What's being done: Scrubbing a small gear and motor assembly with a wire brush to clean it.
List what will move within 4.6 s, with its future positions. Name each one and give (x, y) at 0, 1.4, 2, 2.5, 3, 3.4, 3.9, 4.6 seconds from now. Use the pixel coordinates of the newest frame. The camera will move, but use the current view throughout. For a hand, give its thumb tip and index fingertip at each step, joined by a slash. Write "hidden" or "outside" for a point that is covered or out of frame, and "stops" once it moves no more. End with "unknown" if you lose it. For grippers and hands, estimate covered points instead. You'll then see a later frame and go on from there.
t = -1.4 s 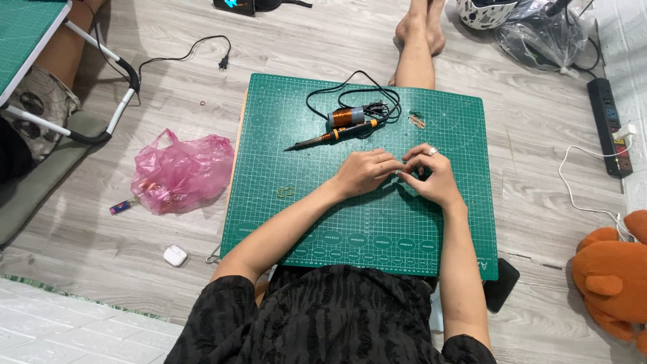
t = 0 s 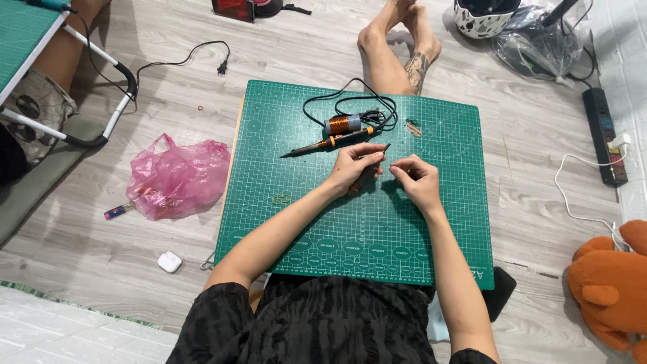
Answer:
orange and black handled screwdriver: (368, 172) (371, 180) (375, 178) (374, 182) (372, 182) (372, 183) (375, 191) (377, 195)
left hand: (381, 154)/(385, 145) (388, 200)/(393, 198) (391, 200)/(398, 199) (388, 208)/(396, 207) (383, 208)/(396, 208) (379, 210)/(397, 207) (379, 212)/(404, 197) (382, 214)/(399, 196)
right hand: (391, 170)/(391, 166) (442, 148)/(442, 142) (467, 134)/(481, 150) (479, 147)/(490, 161) (466, 134)/(512, 129) (469, 135)/(520, 129) (463, 136)/(505, 123) (506, 161)/(505, 167)

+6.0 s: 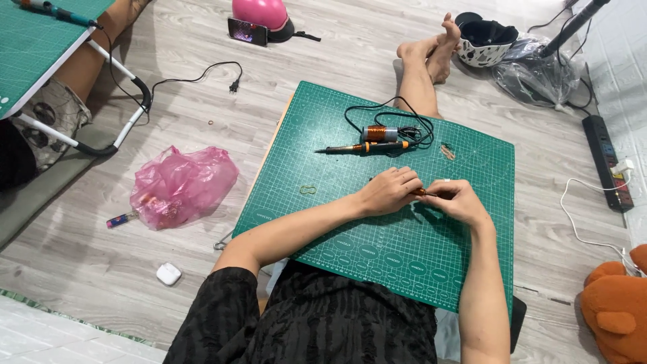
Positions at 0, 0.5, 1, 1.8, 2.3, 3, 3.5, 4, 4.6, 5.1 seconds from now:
orange and black handled screwdriver: (404, 189) (408, 198) (405, 197) (405, 197) (406, 196) (406, 197) (406, 196) (405, 195) (391, 175) (402, 182)
left hand: (424, 196)/(416, 189) (425, 207)/(420, 199) (421, 211)/(421, 200) (419, 209)/(418, 198) (418, 210)/(418, 198) (418, 209)/(417, 198) (419, 208)/(418, 198) (422, 208)/(421, 196) (396, 147)/(401, 153) (405, 155)/(412, 160)
right hand: (426, 200)/(421, 197) (428, 201)/(426, 194) (425, 199)/(424, 190) (427, 198)/(425, 187) (427, 198)/(424, 185) (427, 198)/(424, 187) (429, 198)/(425, 186) (426, 195)/(424, 185) (415, 179)/(413, 175) (429, 180)/(428, 177)

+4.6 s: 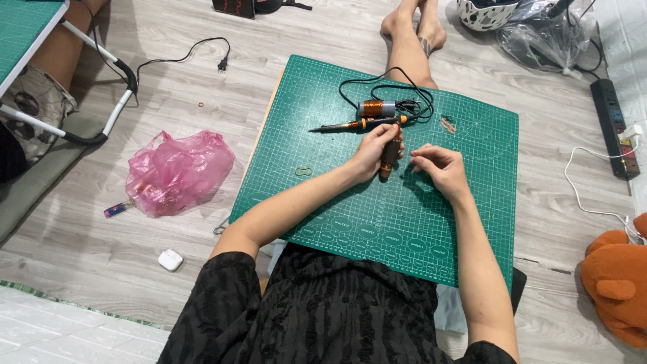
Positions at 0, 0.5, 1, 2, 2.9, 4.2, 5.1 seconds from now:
orange and black handled screwdriver: (389, 154) (400, 161) (395, 162) (401, 171) (401, 168) (399, 166) (405, 175)
left hand: (394, 124)/(399, 130) (403, 132)/(412, 137) (396, 132)/(409, 140) (421, 186)/(417, 176) (420, 183)/(420, 176) (421, 180)/(419, 168) (422, 191)/(423, 184)
right hand: (414, 158)/(412, 153) (429, 158)/(428, 154) (427, 153)/(425, 148) (418, 156)/(418, 155) (423, 156)/(418, 156) (421, 160)/(414, 155) (423, 163)/(425, 157)

